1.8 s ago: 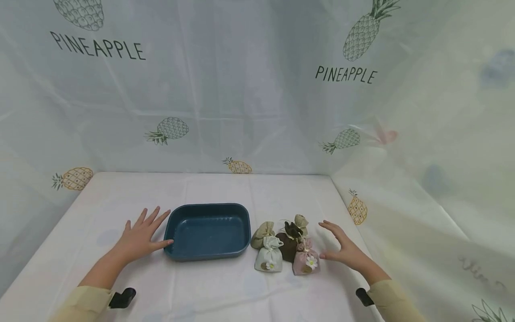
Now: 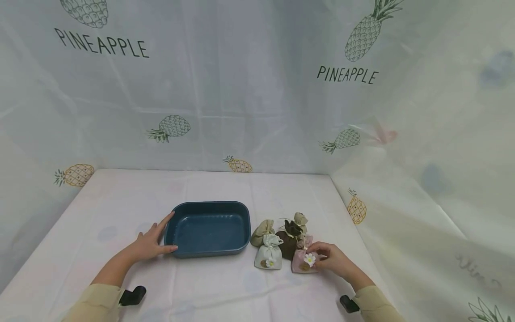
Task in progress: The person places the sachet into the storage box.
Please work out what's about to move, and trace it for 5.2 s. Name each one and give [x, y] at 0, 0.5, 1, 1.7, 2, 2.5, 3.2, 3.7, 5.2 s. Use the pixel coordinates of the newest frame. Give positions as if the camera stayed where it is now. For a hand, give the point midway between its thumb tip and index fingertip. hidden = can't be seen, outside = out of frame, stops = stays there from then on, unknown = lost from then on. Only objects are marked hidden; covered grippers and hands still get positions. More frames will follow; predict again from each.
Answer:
pink sachet: [304, 259] [306, 257] [295, 249] [257, 233] [241, 228] [223, 221] [203, 214] [195, 210] [195, 217]
right hand: [314, 264] [316, 262] [303, 252] [266, 236] [249, 228] [228, 220] [205, 214] [197, 210] [197, 220]

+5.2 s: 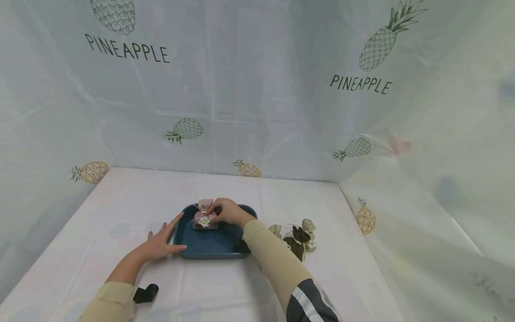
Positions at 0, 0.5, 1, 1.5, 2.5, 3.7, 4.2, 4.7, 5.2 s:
right hand: [207, 222] [209, 220] [220, 219] [234, 227] [269, 245] [276, 269] [278, 273] [278, 267] [277, 265]

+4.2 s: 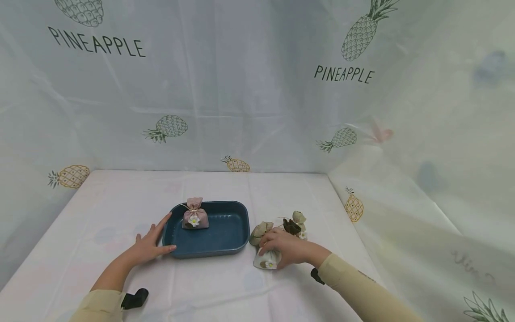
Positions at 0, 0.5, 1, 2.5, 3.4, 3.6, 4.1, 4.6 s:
white sachet: [267, 257] [267, 256] [266, 255] [234, 216] [226, 219] stops
right hand: [269, 268] [269, 262] [268, 260] [236, 219] [226, 222] stops

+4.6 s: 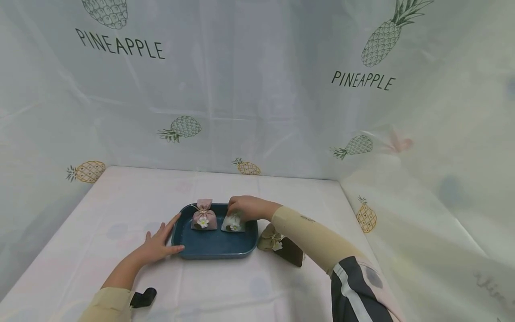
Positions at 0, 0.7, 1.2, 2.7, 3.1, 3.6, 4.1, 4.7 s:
right hand: [233, 221] [252, 218] [268, 225] [296, 248] [294, 253] [294, 254] [295, 257] [292, 249]

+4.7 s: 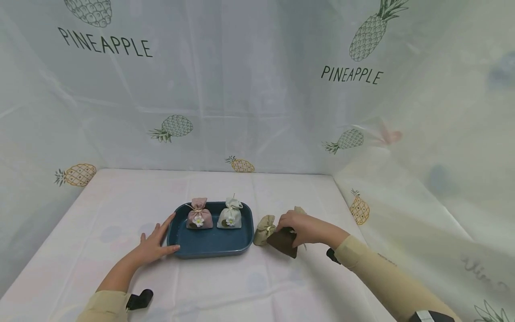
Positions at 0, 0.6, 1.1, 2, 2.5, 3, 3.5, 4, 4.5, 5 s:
dark brown sachet: [284, 241] [260, 228] [236, 228] [219, 229] [215, 231] stops
right hand: [287, 244] [261, 231] [235, 230] [218, 230] [213, 232] [212, 230] [222, 221] [243, 222] [259, 228] [267, 239]

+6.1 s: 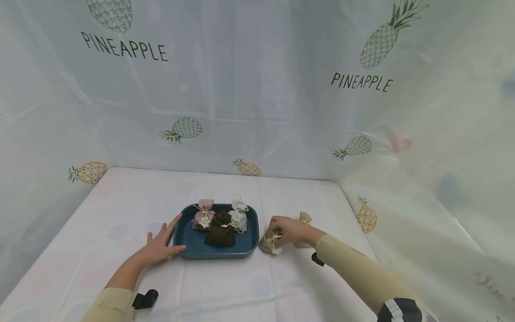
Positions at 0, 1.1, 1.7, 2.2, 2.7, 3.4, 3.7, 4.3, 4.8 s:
beige sachet: [271, 242] [271, 242] [247, 236] [240, 238] stops
right hand: [273, 247] [271, 245] [249, 240] [240, 242] [238, 246] [237, 249] [237, 249] [237, 248] [244, 240]

